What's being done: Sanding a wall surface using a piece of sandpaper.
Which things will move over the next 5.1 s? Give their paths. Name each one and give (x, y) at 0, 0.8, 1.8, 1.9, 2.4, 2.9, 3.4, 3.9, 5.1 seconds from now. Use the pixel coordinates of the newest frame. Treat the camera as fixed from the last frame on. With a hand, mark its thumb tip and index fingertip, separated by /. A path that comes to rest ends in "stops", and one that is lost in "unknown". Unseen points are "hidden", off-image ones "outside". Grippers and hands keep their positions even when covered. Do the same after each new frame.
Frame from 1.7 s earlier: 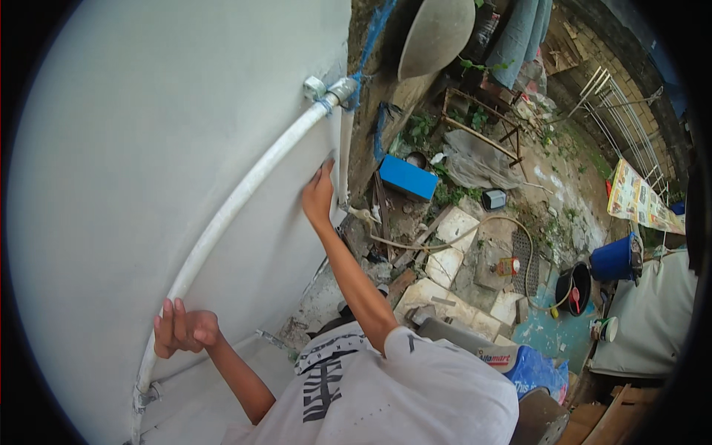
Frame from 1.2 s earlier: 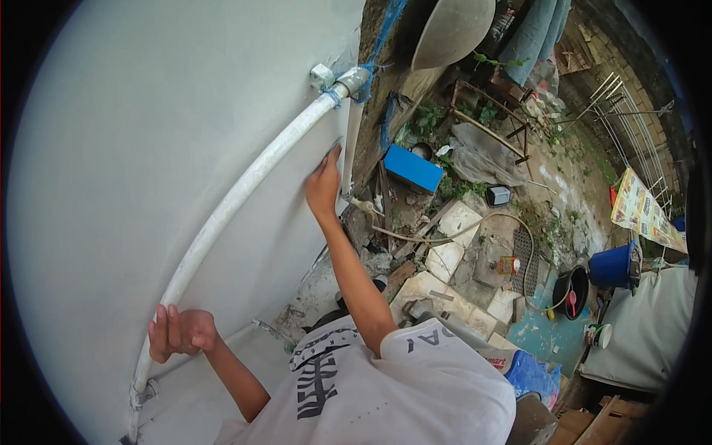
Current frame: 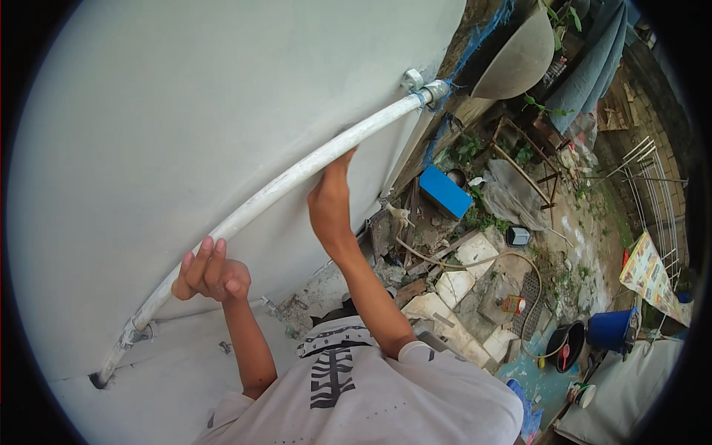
piece of sandpaper: hidden (343, 123) (318, 141) (319, 134) (312, 154) (349, 124) (307, 154) (317, 143) (340, 133)
left hand: (227, 287)/(217, 240) (234, 279)/(225, 236) (237, 281)/(230, 238) (235, 282)/(229, 239) (238, 288)/(232, 245) (235, 281)/(228, 248) (235, 277)/(230, 253) (232, 280)/(228, 258) (238, 281)/(237, 258)
right hand: (326, 182)/(341, 135) (325, 167)/(343, 122) (306, 169)/(314, 139) (304, 162)/(316, 131) (301, 176)/(303, 150) (337, 145)/(353, 116) (297, 177)/(295, 150) (300, 175)/(309, 144) (307, 162)/(335, 127)

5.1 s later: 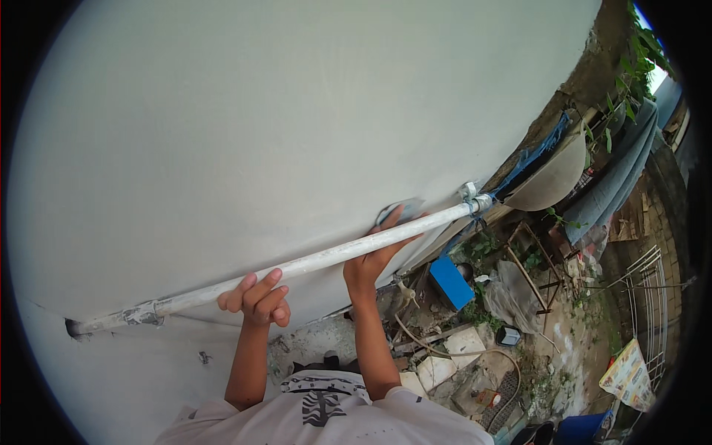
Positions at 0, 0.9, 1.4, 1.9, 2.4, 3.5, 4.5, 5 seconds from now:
piece of sandpaper: (398, 212) (346, 229) (351, 225) (385, 210) (398, 203) (284, 239) (318, 228) (302, 233)
left hand: (277, 309)/(279, 288) (282, 306)/(285, 287) (285, 299)/(286, 282) (181, 277)/(162, 259) (150, 278)/(132, 264) (161, 292)/(148, 280) (162, 306)/(153, 291) (162, 317)/(157, 297)
right hand: (364, 227)/(396, 206) (323, 252)/(337, 228) (322, 249)/(332, 226) (352, 237)/(369, 209) (379, 223)/(402, 200) (283, 268)/(273, 249) (305, 257)/(309, 231) (302, 257)/(293, 239)

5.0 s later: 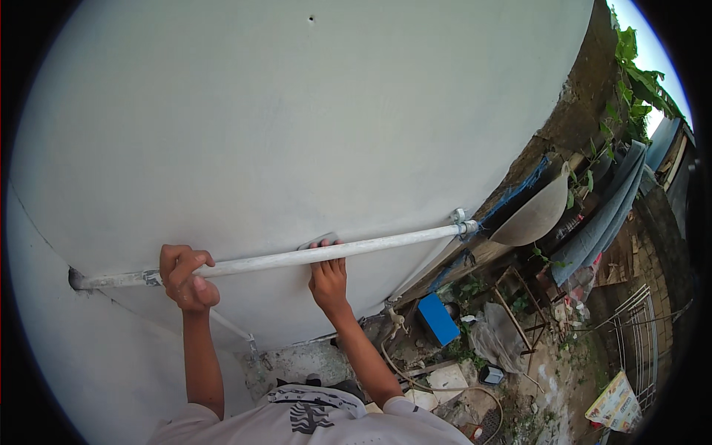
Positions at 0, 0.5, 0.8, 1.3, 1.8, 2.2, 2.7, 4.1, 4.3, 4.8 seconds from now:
piece of sandpaper: (319, 240) (322, 246) (337, 275) (456, 226) (358, 212) (352, 216) (327, 229) (335, 228) (331, 235) (346, 232)
left hand: (197, 273)/(198, 255) (196, 275)/(195, 252) (196, 274)/(195, 255) (195, 277)/(194, 253) (190, 274)/(194, 253) (187, 272)/(196, 251) (185, 271)/(195, 254) (183, 281)/(195, 263) stops
right hand: (315, 262)/(311, 243) (319, 270)/(310, 251) (340, 291)/(337, 274) (447, 239)/(461, 214) (363, 233)/(362, 214) (362, 230)/(359, 210) (343, 233)/(332, 216) (330, 233)/(348, 221) (331, 237)/(349, 218) (352, 228)/(374, 220)

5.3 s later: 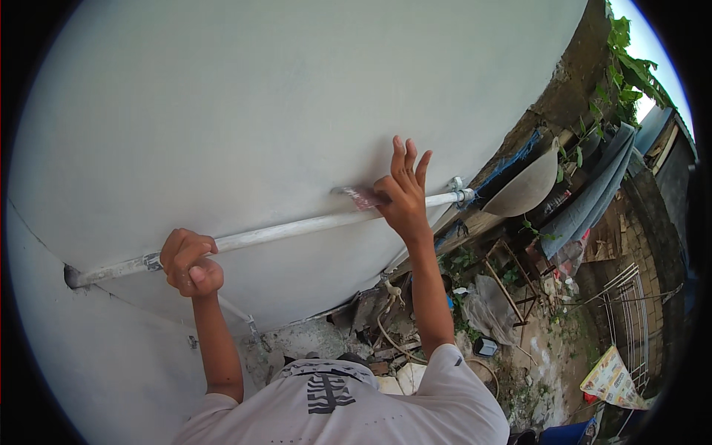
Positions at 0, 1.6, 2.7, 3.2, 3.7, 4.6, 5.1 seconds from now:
piece of sandpaper: (359, 197) hidden (413, 187) (434, 189) (330, 204) (340, 202) (343, 209)
left hand: (190, 263)/(203, 242) (175, 258)/(188, 237) (175, 255)/(190, 238) (178, 255)/(194, 238) (187, 256)/(200, 240) (189, 253)/(204, 236) (189, 263)/(200, 240)
right hand: (371, 184)/(388, 189) (401, 202)/(431, 200) (402, 204)/(420, 189) (405, 210)/(417, 196) (316, 230)/(320, 208) stops

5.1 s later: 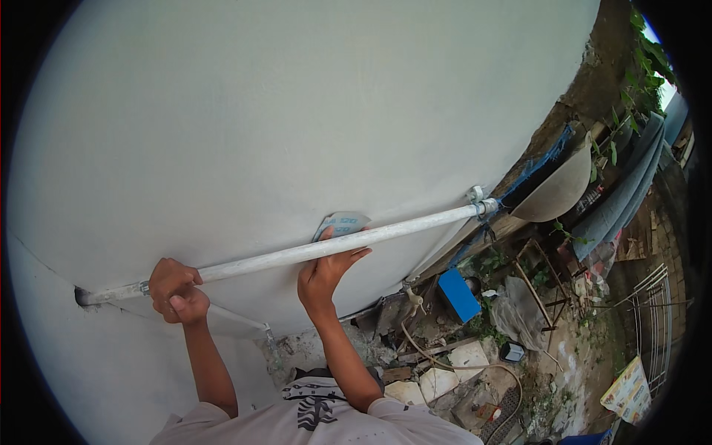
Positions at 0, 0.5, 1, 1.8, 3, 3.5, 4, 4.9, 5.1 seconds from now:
piece of sandpaper: (343, 225) (379, 215) (379, 243) (358, 300) (222, 286) (250, 276) (223, 290) (233, 278) (229, 290)
left hand: (172, 294)/(184, 270) (170, 293)/(180, 273) (172, 289)/(188, 269) (266, 308)/(271, 308) (247, 289)/(223, 279) (271, 283)/(248, 275) (250, 282)/(228, 279) (259, 278)/(235, 276) (251, 289)/(231, 285)
right hand: (312, 252)/(323, 225) (347, 242)/(365, 217) (374, 256)/(383, 233) (382, 301)/(365, 299) (458, 246)/(414, 183) (477, 109)/(499, 71) (494, 120)/(487, 79) (486, 122)/(484, 88) (486, 127)/(482, 95)

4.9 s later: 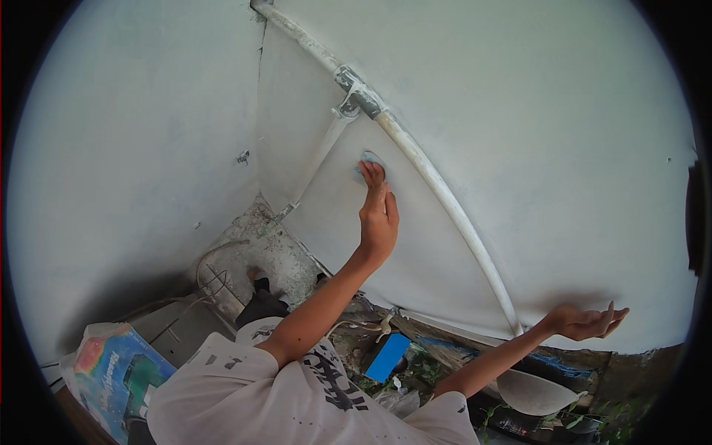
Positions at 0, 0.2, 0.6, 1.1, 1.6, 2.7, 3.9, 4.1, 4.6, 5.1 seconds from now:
piece of sandpaper: (373, 166) (352, 164) (366, 167) (409, 192) (405, 183) (419, 197) (429, 174) (429, 174) (428, 177) (420, 170)
left hand: (385, 192)/(378, 167) (366, 186)/(360, 165) (386, 188)/(378, 163) (420, 209)/(416, 182) (422, 212)/(421, 185) (429, 212)/(430, 188) (416, 194)/(425, 177) (418, 200)/(432, 185) (419, 207)/(429, 190) (417, 201)/(425, 185)

